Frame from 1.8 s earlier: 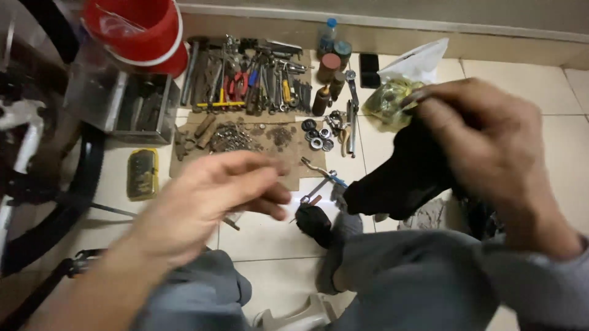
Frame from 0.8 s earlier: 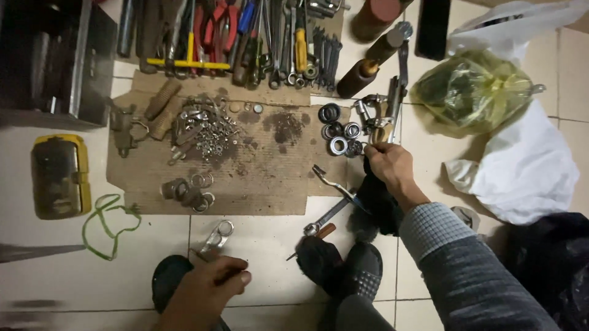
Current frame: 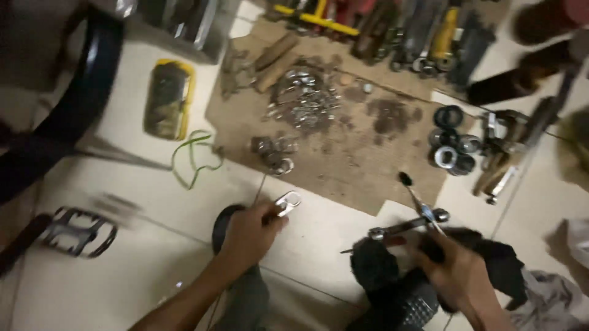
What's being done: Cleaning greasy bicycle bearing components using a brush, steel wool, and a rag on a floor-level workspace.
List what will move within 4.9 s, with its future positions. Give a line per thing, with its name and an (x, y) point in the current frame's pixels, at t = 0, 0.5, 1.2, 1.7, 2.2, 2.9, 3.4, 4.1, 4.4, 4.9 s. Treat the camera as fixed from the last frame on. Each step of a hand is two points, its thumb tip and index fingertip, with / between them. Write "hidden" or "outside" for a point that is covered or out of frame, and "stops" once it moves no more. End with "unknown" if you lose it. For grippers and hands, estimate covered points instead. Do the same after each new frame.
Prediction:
black rag: (483, 257) (483, 288) (469, 299) (496, 296) stops
blue and white toothbrush: (423, 210) (423, 210) (423, 210) (479, 230) (531, 235) (479, 197) (435, 186) (454, 177) (425, 195) (429, 200)
silver bearing ring: (284, 166) (284, 166) hidden hidden (325, 144) (388, 158) (397, 160) (382, 193) (393, 171) (385, 185)
left hand: (286, 220)/(280, 217) (288, 161)/(288, 165) (303, 163)/(300, 153) (304, 153)/(306, 145) (314, 158)/(309, 132) (356, 161)/(373, 151) (364, 162)/(385, 159) (375, 189)/(378, 201) (382, 193)/(383, 179) (372, 207)/(379, 199)
right hand: (413, 252)/(422, 230) (440, 315)/(426, 299) (457, 292)/(463, 278) (430, 251)/(429, 241) (432, 243)/(434, 229) (415, 234)/(413, 216) (396, 220)/(390, 211) (433, 203)/(427, 203) (393, 235)/(385, 232) (394, 239)/(389, 235)

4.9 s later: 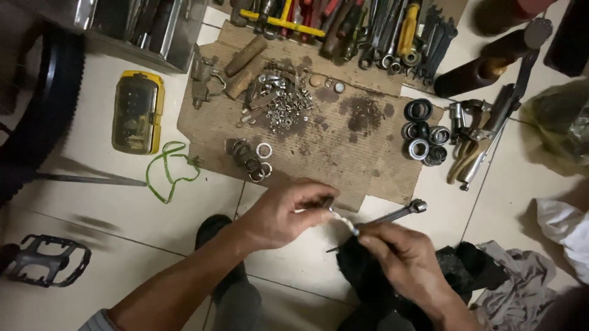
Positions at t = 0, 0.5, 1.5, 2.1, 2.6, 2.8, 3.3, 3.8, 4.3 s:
blue and white toothbrush: (352, 228) (391, 203) (364, 191) (370, 203) (378, 207) (384, 197) (381, 188) (378, 188) (376, 190)
silver bearing ring: (326, 202) (317, 188) (340, 196) (340, 196) (340, 193) (337, 185) (328, 178) (328, 213) (325, 213)
left hand: (331, 216)/(339, 204) (310, 178)/(327, 177) (328, 193)/(338, 192) (330, 188)/(336, 196) (332, 186)/(336, 190) (329, 185)/(340, 182) (324, 180)/(328, 180) (327, 209)/(336, 201) (318, 211)/(328, 204)
right hand: (362, 240)/(357, 237) (397, 219)/(385, 212) (367, 208)/(356, 199) (375, 217)/(372, 203) (381, 220)/(380, 204) (387, 214)/(388, 200) (382, 192)/(380, 189) (382, 187)/(377, 184) (381, 187)/(382, 182)

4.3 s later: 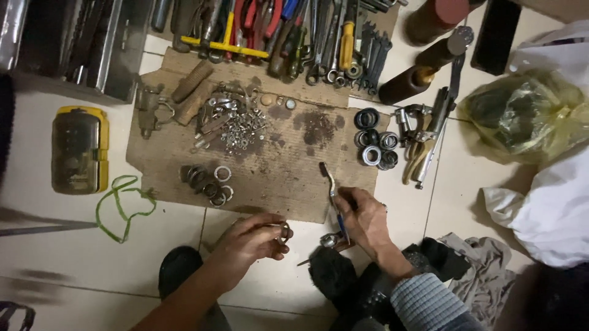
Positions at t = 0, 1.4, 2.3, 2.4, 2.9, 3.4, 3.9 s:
black rag: (438, 264) (438, 264) (438, 264) (438, 264) (438, 264) (435, 271) (442, 287)
steel wool pad: (416, 261) (397, 265) (432, 249) (426, 254) (371, 296) (359, 301) (347, 270)
silver bearing ring: (283, 233) (268, 220) (297, 228) (300, 231) (360, 320) (342, 317) (335, 295)
left hand: (275, 232)/(285, 223) (262, 221)/(269, 220) (292, 236)/(300, 218) (297, 239)/(305, 222) (355, 330)/(369, 266) (338, 321)/(351, 288) (336, 294)/(348, 261)
right hand: (338, 198)/(339, 192) (377, 262)/(384, 252) (439, 257)/(447, 254) (426, 255)/(433, 252) (362, 317)/(360, 274) (388, 296)/(389, 259) (358, 280)/(347, 243)

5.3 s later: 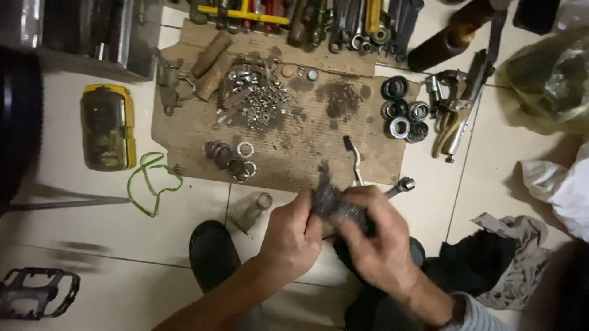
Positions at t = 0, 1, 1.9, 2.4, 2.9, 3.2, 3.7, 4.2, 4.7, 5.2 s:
steel wool pad: (335, 202) (341, 190) (344, 194) (340, 191) (334, 195) (332, 203) (348, 187) (334, 194) (331, 201) (335, 191)
left hand: (312, 215)/(315, 209) (316, 212)/(316, 208) (307, 222)/(317, 210) (315, 216)/(327, 211) (302, 209)/(312, 198) (302, 212)/(308, 211) (311, 214)/(313, 213) (311, 215)/(314, 213) (306, 214)/(308, 212) (312, 205)/(313, 193)
right hand: (338, 217)/(343, 203) (332, 206)/(335, 175) (336, 199)/(337, 189) (337, 208)/(332, 181) (331, 211)/(329, 194) (322, 208)/(326, 200) (344, 192)/(344, 176) (325, 209)/(329, 192) (320, 213)/(325, 201) (332, 202)/(330, 183)

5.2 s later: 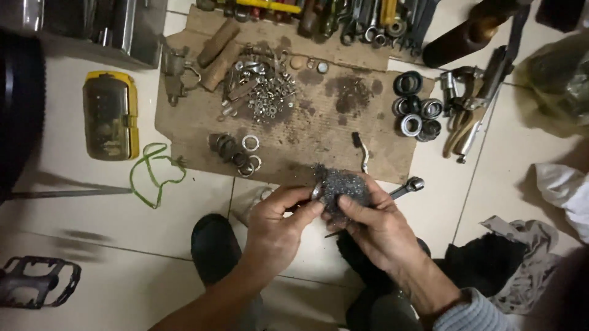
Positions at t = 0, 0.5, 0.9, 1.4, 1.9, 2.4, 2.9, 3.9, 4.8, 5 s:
silver bearing ring: (317, 191) (327, 201) (325, 200) (323, 200) (323, 198) (323, 197) (323, 196) (321, 189) (319, 195) (319, 198)
left hand: (319, 204)/(321, 191) (325, 210)/(332, 203) (314, 209)/(322, 195) (323, 211)/(336, 211) (320, 213)/(323, 206) (321, 211)/(320, 213) (322, 210)/(329, 198) (314, 203)/(314, 203) (323, 207)/(333, 200) (318, 208)/(324, 201)
right hand: (340, 201)/(338, 181) (340, 195)/(342, 190) (334, 205)/(334, 192) (340, 196)/(345, 182) (331, 202)/(336, 192) (333, 202)/(338, 196) (342, 197)/(346, 171) (340, 178)/(339, 169) (335, 209)/(336, 184) (336, 198)/(340, 188)

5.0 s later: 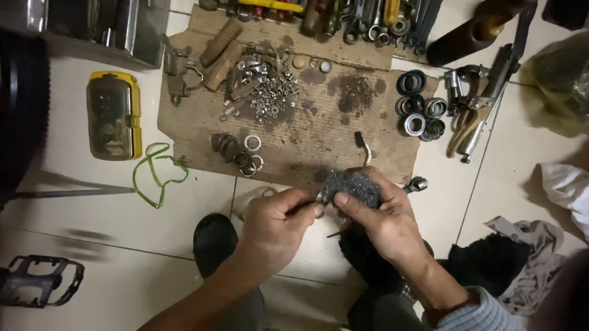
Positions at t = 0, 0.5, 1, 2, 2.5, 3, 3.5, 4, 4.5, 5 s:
blue and white toothbrush: (366, 153) (366, 153) (366, 153) (366, 153) (366, 153) (366, 153) (366, 153) (366, 153) (366, 153) (377, 166)
steel wool pad: (352, 190) (355, 192) (358, 184) (346, 198) (351, 203) (340, 190) (367, 184) (340, 212) (330, 230) (330, 230)
silver bearing ring: (320, 198) (329, 200) (324, 189) (318, 188) (315, 188) (312, 187) (305, 169) (302, 171) (335, 187) (326, 180)
left hand: (320, 208)/(326, 201) (325, 211)/(329, 204) (317, 202)/(319, 194) (316, 207)/(321, 203) (310, 191)/(318, 183) (316, 189)/(322, 187) (305, 173)/(309, 167) (298, 171)/(303, 165) (330, 185)/(333, 177) (324, 185)/(328, 179)
right hand: (337, 198)/(341, 188) (341, 192)/(353, 206) (358, 181)/(350, 177) (329, 204)/(337, 197) (339, 216)/(347, 193) (327, 194)/(336, 184) (344, 188)/(354, 187) (327, 234)/(340, 198) (339, 196)/(340, 176) (369, 184)/(381, 178)

